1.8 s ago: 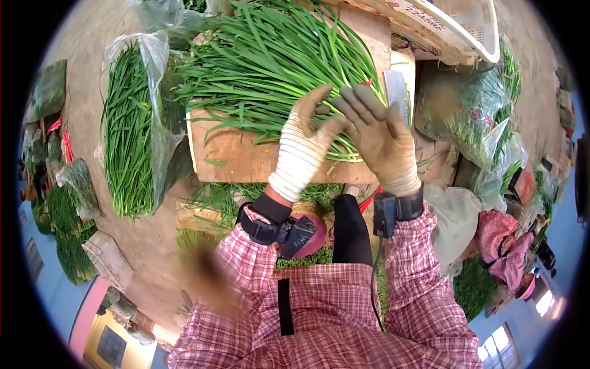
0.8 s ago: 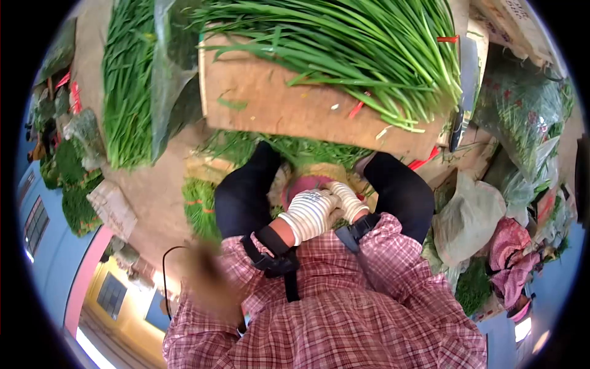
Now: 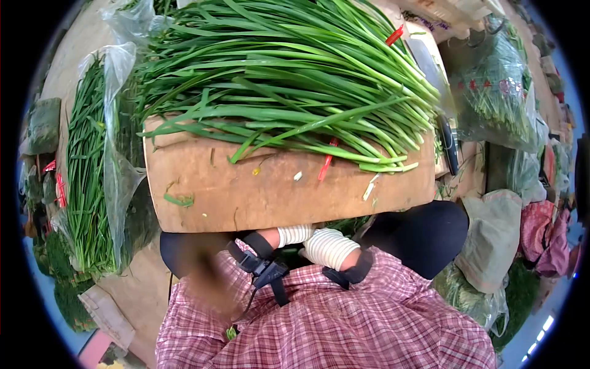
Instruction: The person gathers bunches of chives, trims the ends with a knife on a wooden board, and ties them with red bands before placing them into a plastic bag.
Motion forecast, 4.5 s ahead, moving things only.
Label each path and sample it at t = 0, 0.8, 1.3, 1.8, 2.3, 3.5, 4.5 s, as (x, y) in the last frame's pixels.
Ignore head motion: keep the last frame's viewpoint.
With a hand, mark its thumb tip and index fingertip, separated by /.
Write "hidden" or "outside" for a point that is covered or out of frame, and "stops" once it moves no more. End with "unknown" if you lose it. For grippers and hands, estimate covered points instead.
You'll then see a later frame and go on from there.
bunch of green chives: (290, 88) (292, 72) (279, 67) (266, 61) (277, 64) (285, 69) (249, 58)
red tie band: (327, 161) (323, 163) (348, 132) (400, 41) stops
loose chive leaf scrap: hidden hidden hidden hidden (364, 226) (316, 270) (316, 270)
left hand: (305, 210)/(317, 205) (325, 173)/(323, 156) (349, 142)/(348, 133) (372, 126)/(369, 77) (368, 114)/(374, 57) (366, 115)/(375, 48) (362, 126)/(368, 50)
right hand: (301, 251)/(308, 244) (389, 156)/(390, 151) (416, 96)/(410, 85) (402, 81)/(404, 67) (448, 221)/(443, 212) (421, 130)/(428, 120) (383, 71)/(383, 61)

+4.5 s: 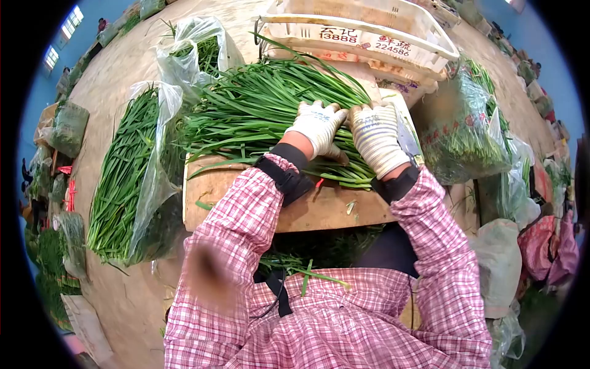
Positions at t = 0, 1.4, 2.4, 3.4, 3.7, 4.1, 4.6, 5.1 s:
bunch of green chives: (272, 115) (271, 114) (261, 118) (253, 109) (256, 115) (263, 120) (266, 121) (270, 121)
red tie band: (320, 184) (339, 143) (332, 163) (331, 160) (331, 162) (338, 151) (348, 137) (341, 139)
left hand: (342, 158)/(345, 109) (346, 115)/(341, 114) (349, 130)/(345, 126) (351, 130)/(351, 124) (338, 119)/(336, 114) (339, 146)/(342, 134) (342, 146)/(342, 136) (343, 141)/(338, 138)
right hand: (353, 121)/(353, 115) (356, 109)/(358, 105) (352, 150)/(350, 146) (340, 144)/(343, 138) (338, 148)/(342, 138) (340, 139)/(347, 137) (353, 143)/(344, 139) (346, 130)/(347, 125)

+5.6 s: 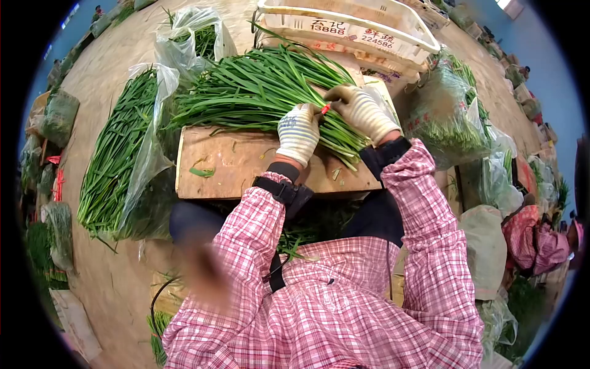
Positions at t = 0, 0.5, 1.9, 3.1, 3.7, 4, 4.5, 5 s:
red tie band: (325, 109) (321, 116) (321, 116) (318, 115) (317, 115) (322, 115) (317, 118) (322, 114)
left hand: (318, 112)/(316, 109) (316, 121)/(319, 114) (313, 121)/(310, 120) stops
right hand: (335, 98)/(330, 92) (326, 110)/(318, 103) (344, 96)/(345, 97) (339, 100)/(333, 96) (321, 109)/(323, 106) (326, 103)/(328, 104) (321, 109)/(324, 107) (344, 87)/(346, 86)

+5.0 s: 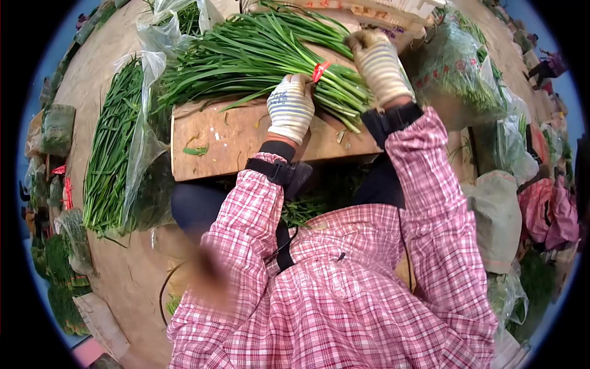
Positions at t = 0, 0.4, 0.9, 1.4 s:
bunch of green chives: (258, 65) (250, 65) (253, 62) (241, 57)
red tie band: (319, 72) (311, 79) (315, 79) (313, 91)
left hand: (308, 82)/(307, 79) (309, 79)/(305, 77) (309, 73)/(304, 74) (319, 61)/(327, 58)
right hand: (341, 41)/(344, 40) (314, 71)/(318, 67) (318, 65)/(326, 62) (316, 75)/(325, 71)

